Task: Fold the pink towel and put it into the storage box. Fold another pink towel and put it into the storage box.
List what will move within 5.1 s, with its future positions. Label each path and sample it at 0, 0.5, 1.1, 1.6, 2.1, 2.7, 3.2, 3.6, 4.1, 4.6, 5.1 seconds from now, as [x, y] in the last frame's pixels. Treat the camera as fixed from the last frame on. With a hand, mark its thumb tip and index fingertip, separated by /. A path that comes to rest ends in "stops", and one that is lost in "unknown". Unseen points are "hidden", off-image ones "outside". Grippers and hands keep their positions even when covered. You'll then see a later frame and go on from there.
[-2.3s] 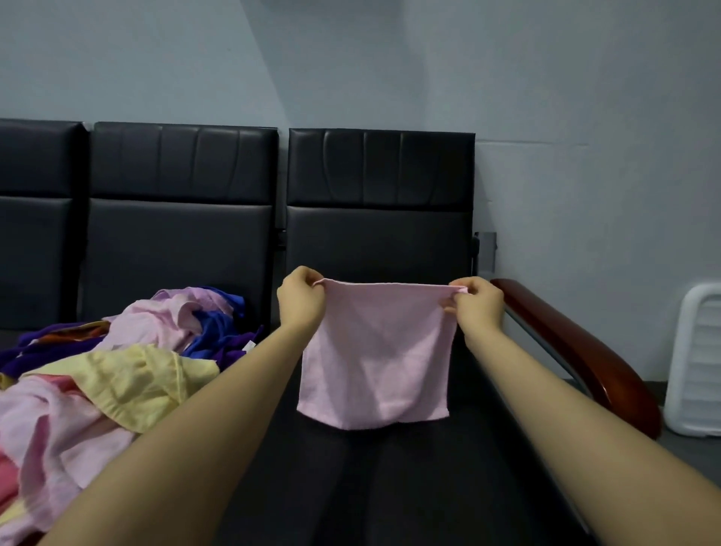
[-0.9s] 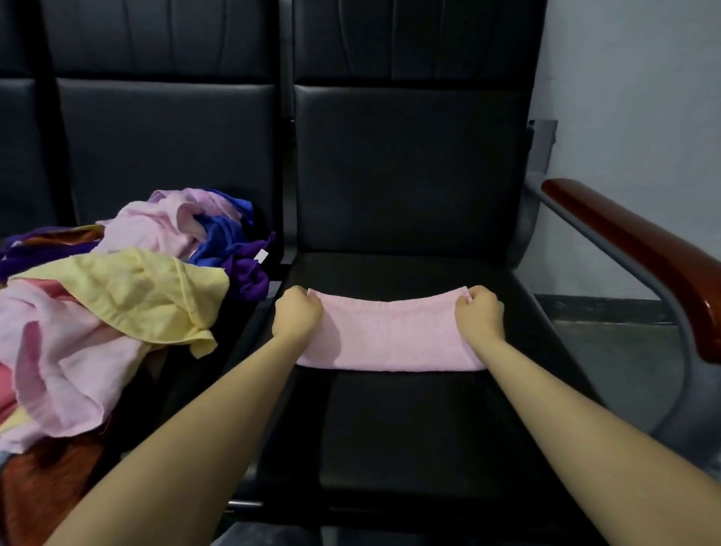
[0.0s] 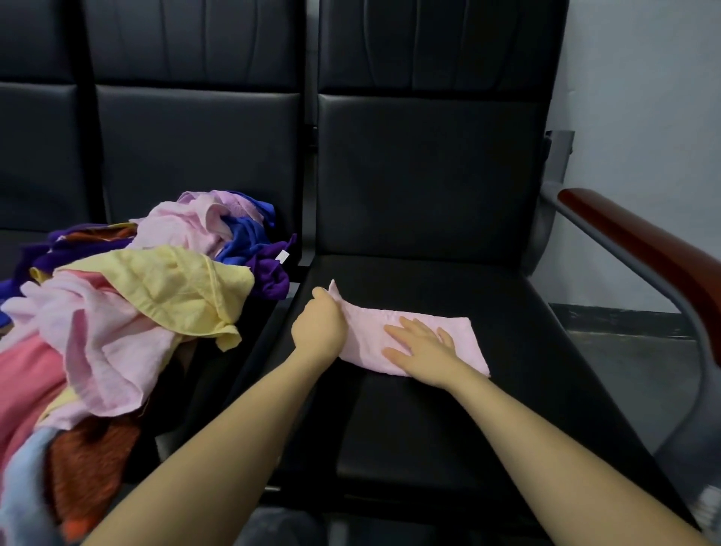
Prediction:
small light pink towel: [403, 341] [429, 352] [425, 344] [455, 331] outside outside outside outside outside outside hidden
left hand: [327, 301]/[317, 301] [431, 293]/[421, 301] [404, 333]/[376, 326] [420, 314]/[408, 308] outside outside outside outside outside outside [331, 248]/[338, 256]
right hand: [387, 348]/[386, 325] [452, 317]/[445, 327] [445, 333]/[486, 338] [479, 318]/[493, 318] outside outside outside outside outside outside [392, 261]/[383, 268]

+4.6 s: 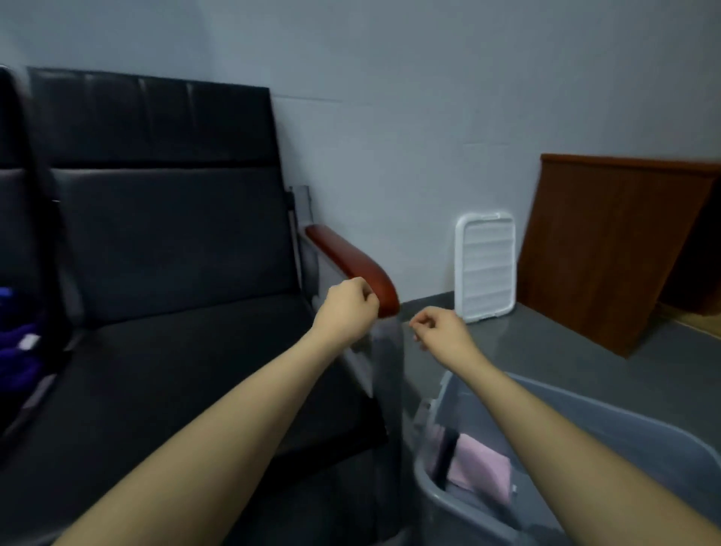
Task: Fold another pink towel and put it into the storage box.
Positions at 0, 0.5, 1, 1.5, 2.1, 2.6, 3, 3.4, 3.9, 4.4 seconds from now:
long light pink towel with loose threads: outside outside outside outside outside outside outside outside outside [139, 280]
left hand: [368, 292]/[371, 301] [38, 313]/[51, 318] outside outside outside outside outside outside outside [66, 203]/[50, 196]
right hand: [415, 328]/[410, 333] [120, 310]/[112, 318] outside outside outside outside outside outside outside [147, 182]/[151, 196]

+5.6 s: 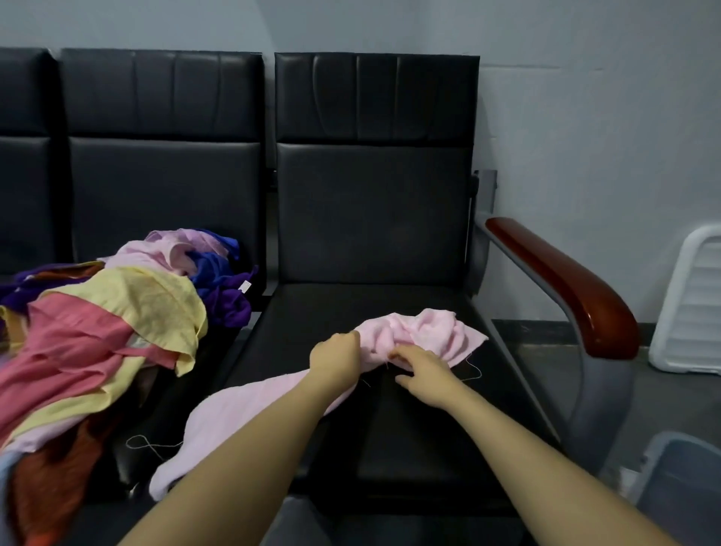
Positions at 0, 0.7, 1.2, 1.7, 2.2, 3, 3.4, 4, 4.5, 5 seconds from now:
long light pink towel with loose threads: [366, 355] [370, 337] [344, 338] [340, 346] [354, 325] [364, 331] [369, 333] [405, 305] [416, 309] [404, 323]
left hand: [364, 347]/[354, 345] [367, 341]/[358, 336] [316, 307]/[319, 298] [326, 331]/[323, 327] [343, 282]/[332, 298] [383, 228]/[375, 247] [363, 251]/[349, 243] [310, 165]/[324, 180] [312, 163]/[336, 146] [317, 188]/[324, 184]
right hand: [396, 376]/[385, 350] [394, 306]/[387, 307] [384, 326]/[369, 322] [368, 348]/[357, 344] [378, 279]/[364, 281] [392, 227]/[393, 254] [432, 227]/[424, 244] [524, 160]/[513, 185] [524, 188]/[515, 154] [526, 222]/[500, 187]

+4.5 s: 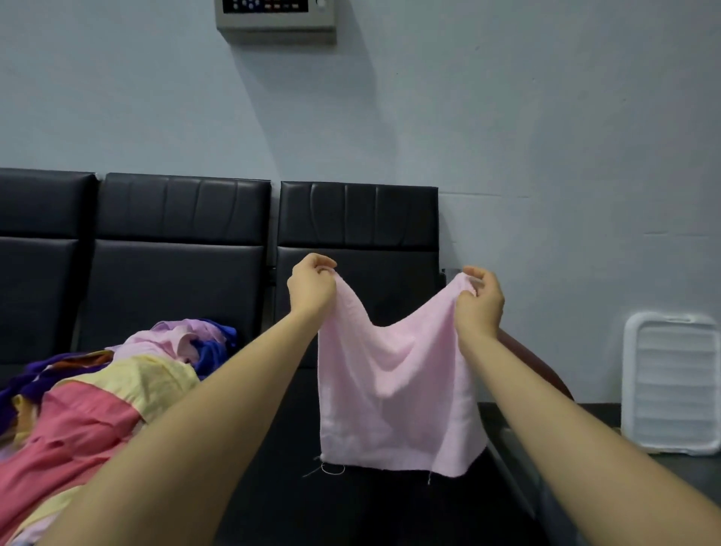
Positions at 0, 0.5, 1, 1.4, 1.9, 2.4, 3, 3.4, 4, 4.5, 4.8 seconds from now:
long light pink towel with loose threads: [397, 388] [388, 402] [375, 360] [372, 372] [382, 371] [385, 353] [386, 392] [389, 405] [379, 369] [389, 384] [385, 391]
left hand: [316, 275]/[334, 264] [317, 292]/[323, 288] [290, 259]/[304, 250] [337, 284]/[320, 285] [298, 282]/[310, 294] [297, 261]/[308, 258] [293, 298]/[301, 296] [300, 321]/[309, 329] [284, 287]/[294, 281] [289, 316]/[293, 306] [293, 323]/[303, 322]
right hand: [469, 295]/[460, 271] [475, 318]/[454, 292] [485, 273]/[469, 247] [492, 280]/[481, 257] [497, 294]/[489, 293] [500, 260]/[495, 258] [502, 314]/[485, 309] [474, 328]/[471, 324] [498, 287]/[489, 285] [498, 316]/[489, 316] [477, 322]/[460, 324]

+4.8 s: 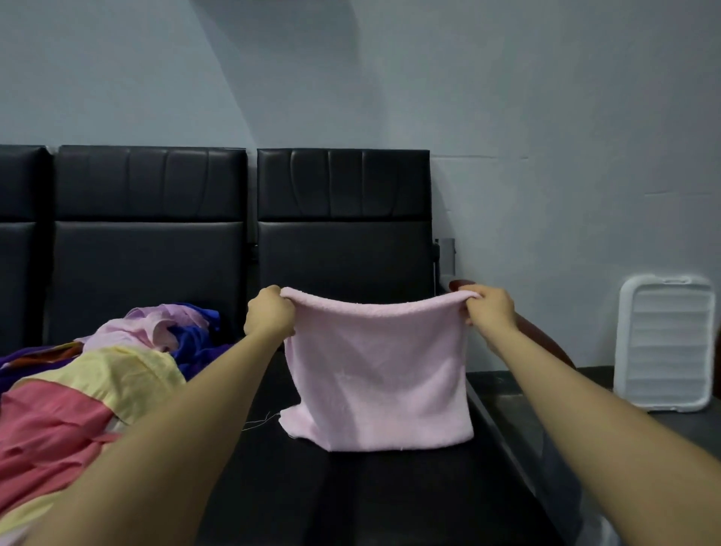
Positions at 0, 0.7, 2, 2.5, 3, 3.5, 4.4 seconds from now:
long light pink towel with loose threads: [379, 374] [362, 301] [363, 410] [358, 408] [359, 418] [377, 432] [380, 428]
left hand: [275, 306]/[286, 304] [272, 269]/[280, 257] [277, 370]/[273, 377] [284, 390]/[265, 386] [277, 388]/[274, 386] [348, 369]/[341, 366] [350, 409]/[335, 407]
right hand: [476, 296]/[457, 298] [448, 269]/[436, 257] [439, 364]/[441, 368] [394, 375]/[394, 362] [357, 418]/[356, 398] [389, 377]/[374, 383] [398, 411]/[418, 400]

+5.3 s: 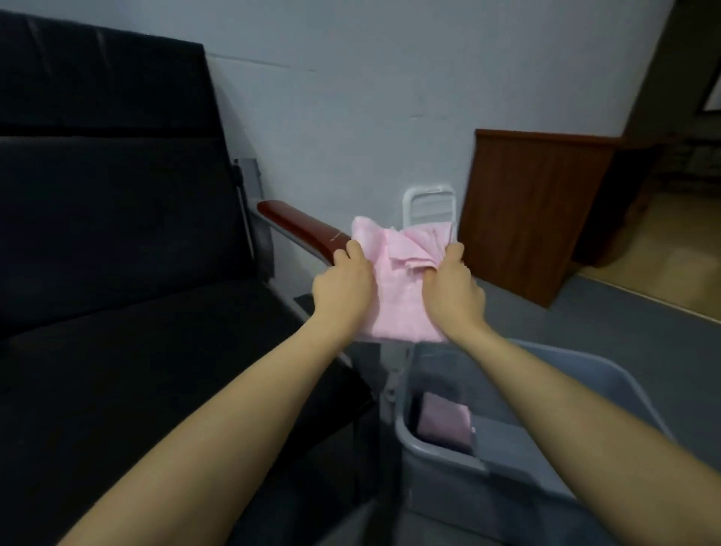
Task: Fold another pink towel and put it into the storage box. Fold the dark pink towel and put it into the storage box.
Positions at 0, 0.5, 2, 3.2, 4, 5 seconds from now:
long light pink towel with loose threads: [400, 284] [490, 360] [459, 418] hidden hidden hidden
left hand: [360, 259]/[347, 252] [457, 336]/[449, 330] [452, 400]/[445, 390] [148, 257]/[152, 256] outside outside
right hand: [434, 267]/[444, 255] [516, 345]/[525, 339] [476, 415]/[471, 405] [218, 263]/[208, 268] outside outside

